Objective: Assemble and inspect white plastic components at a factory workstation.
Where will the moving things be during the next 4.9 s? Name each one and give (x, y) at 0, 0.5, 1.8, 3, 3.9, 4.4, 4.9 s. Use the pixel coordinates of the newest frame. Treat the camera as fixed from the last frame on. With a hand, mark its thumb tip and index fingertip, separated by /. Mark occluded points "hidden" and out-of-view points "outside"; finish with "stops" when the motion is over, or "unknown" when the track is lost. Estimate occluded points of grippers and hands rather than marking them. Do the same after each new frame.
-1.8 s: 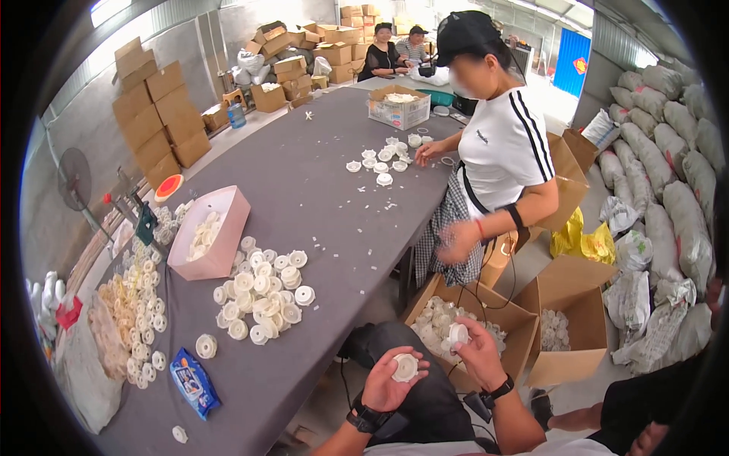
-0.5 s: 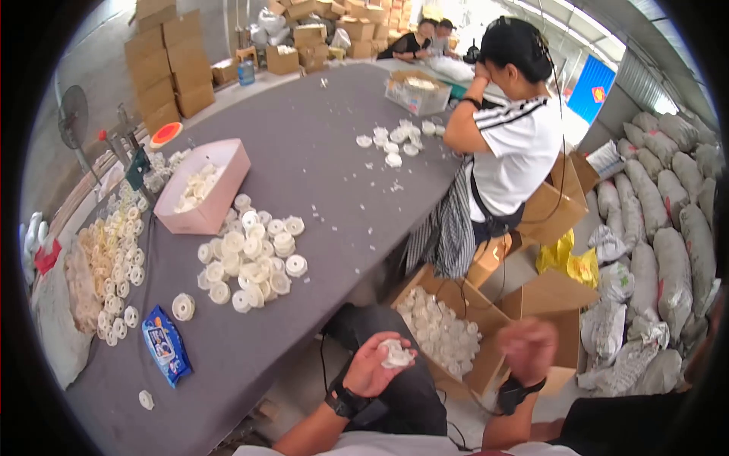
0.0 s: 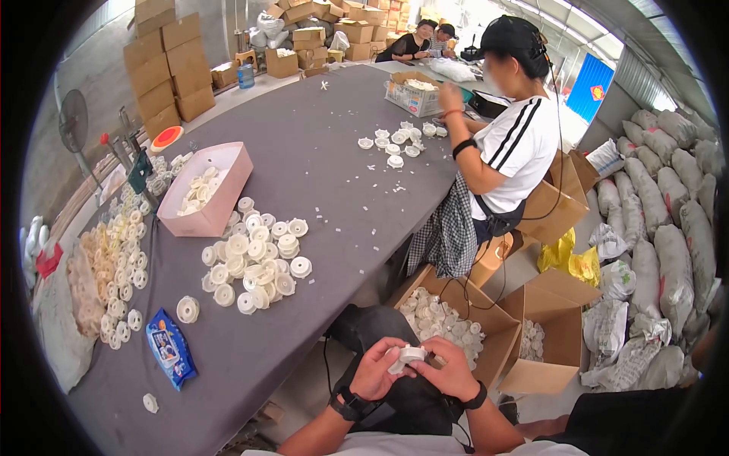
white round plastic component: (412, 355) (413, 327) hidden hidden hidden hidden hidden
white round plastic component: (398, 365) (392, 350) (345, 311) (406, 327) (472, 319) hidden hidden
left hand: (394, 349)/(405, 343) (387, 328)/(401, 334) (319, 291)/(345, 292) (375, 328)/(392, 316) (409, 304)/(418, 299) (418, 310)/(422, 307) (411, 297)/(413, 295)
right hand: (416, 365)/(416, 353) (418, 347)/(420, 310) (509, 346)/(516, 332) (429, 335)/(417, 324) (482, 326)/(483, 322) (449, 282)/(447, 272) (381, 201)/(379, 188)

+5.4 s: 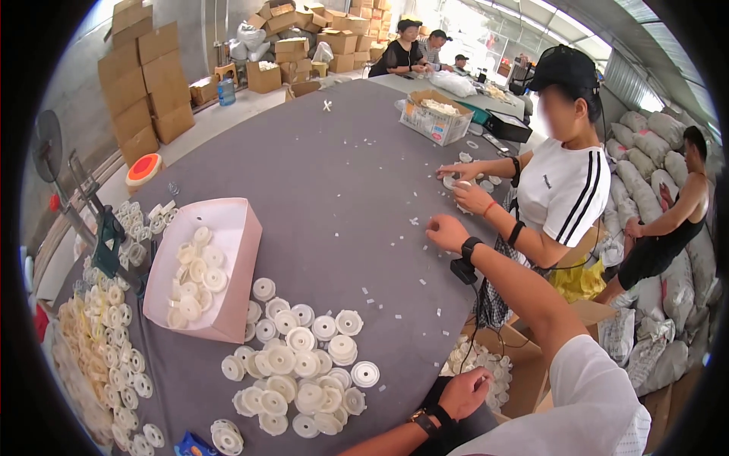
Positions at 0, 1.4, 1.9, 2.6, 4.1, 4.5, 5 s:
left hand: (489, 380)/(488, 378) (486, 380)/(486, 376) (487, 377)/(489, 376) (485, 380)/(486, 377) outside unknown
right hand: (427, 234)/(429, 228) (423, 247)/(429, 244) (431, 240)/(435, 235) (488, 325)/(485, 314) (396, 451)/(382, 451) (409, 407)/(405, 403) (499, 387)/(502, 383)

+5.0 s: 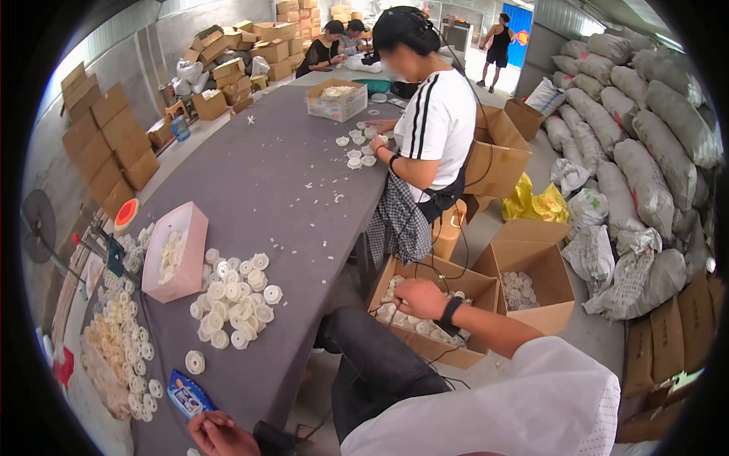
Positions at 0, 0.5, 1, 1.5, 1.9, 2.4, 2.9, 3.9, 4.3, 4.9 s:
left hand: (202, 420)/(200, 413) (220, 398)/(222, 393) (239, 393)/(242, 389) (235, 394)/(237, 390) (237, 390)/(239, 387) (242, 392)/(244, 389) (255, 390)/(257, 387) (268, 367)/(274, 359) stops
right hand: (399, 303)/(403, 300) (383, 332)/(380, 334) (384, 345)/(379, 340) (385, 352)/(380, 346) (390, 341)/(389, 335) (384, 334)/(382, 335) unknown

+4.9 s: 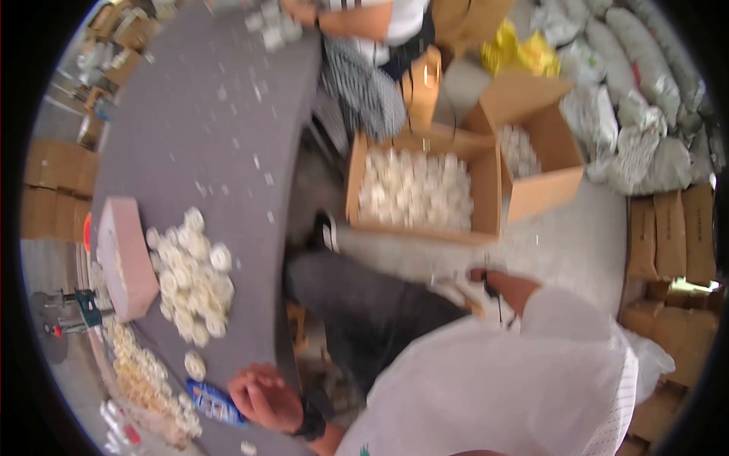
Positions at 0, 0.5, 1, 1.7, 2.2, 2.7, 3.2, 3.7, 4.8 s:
left hand: (246, 399)/(247, 388) (262, 405)/(260, 398) (266, 392)/(269, 386) (275, 409)/(277, 404) (294, 448)/(295, 444) (266, 413)/(267, 409) (220, 361)/(219, 354) outside outside/(499, 446)
right hand: (459, 275)/(456, 268) (412, 274)/(399, 261) (423, 286)/(417, 278) (418, 259)/(414, 256) (428, 229)/(420, 223) (419, 228)/(412, 223) (345, 216)/(333, 213) (238, 178)/(224, 188) outside

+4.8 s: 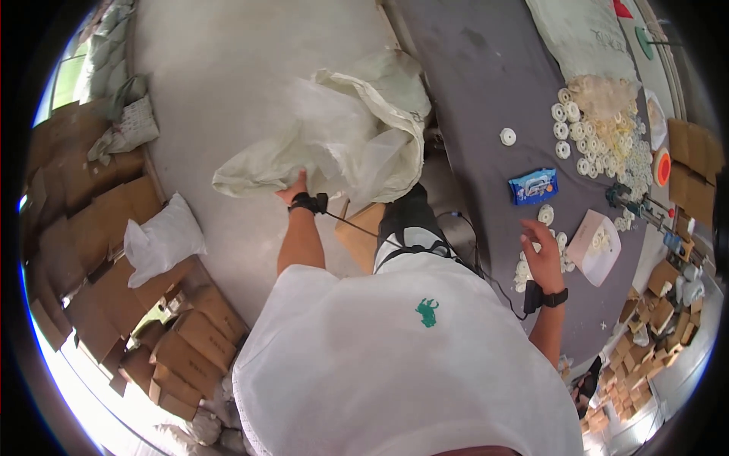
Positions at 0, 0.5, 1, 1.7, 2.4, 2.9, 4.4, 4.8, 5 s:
large white woven sack with red logo: (285, 173) (315, 175) (311, 178) (300, 216) (249, 289) (352, 400) (685, 335) (603, 364) (597, 351)
left hand: (303, 169)/(275, 183) (308, 180)/(298, 156) (304, 176)/(303, 178) (280, 228)/(275, 222) (186, 351)/(176, 337) outside unknown
right hand: (524, 239)/(525, 223) (505, 291)/(510, 280) (502, 304)/(506, 295) (507, 261)/(506, 249) (450, 257)/(445, 244) (360, 293)/(332, 273) (590, 361)/(598, 355) (587, 341)/(591, 332) (563, 346)/(567, 335)

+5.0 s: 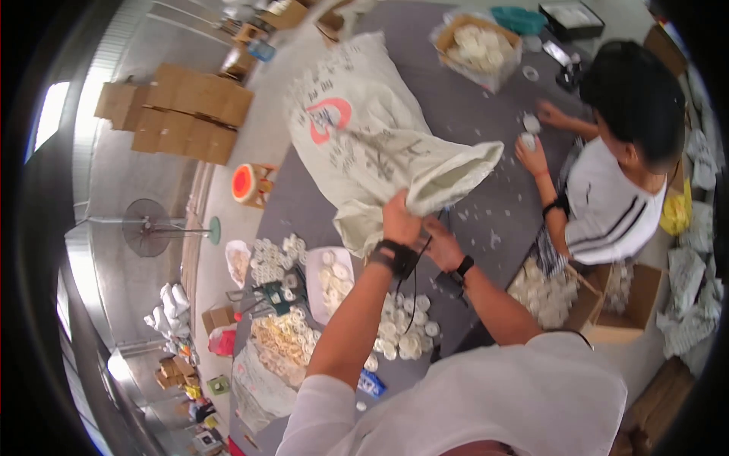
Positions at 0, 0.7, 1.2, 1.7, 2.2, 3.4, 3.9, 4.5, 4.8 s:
large white woven sack with red logo: (364, 137) (379, 146) (373, 156) stops
left hand: (417, 200)/(411, 188) (432, 236)/(428, 215) (389, 338)/(392, 334) (385, 368)/(386, 365) (385, 381)/(386, 379) (380, 376)/(381, 374) (374, 369)/(374, 365) stops
right hand: (424, 212)/(414, 203) (459, 241)/(457, 227) (477, 285)/(474, 273) (495, 337)/(491, 329) (533, 361)/(527, 357) (522, 330)/(523, 331) (536, 343)/(539, 338) (535, 334)/(538, 333) (522, 330)/(525, 329)

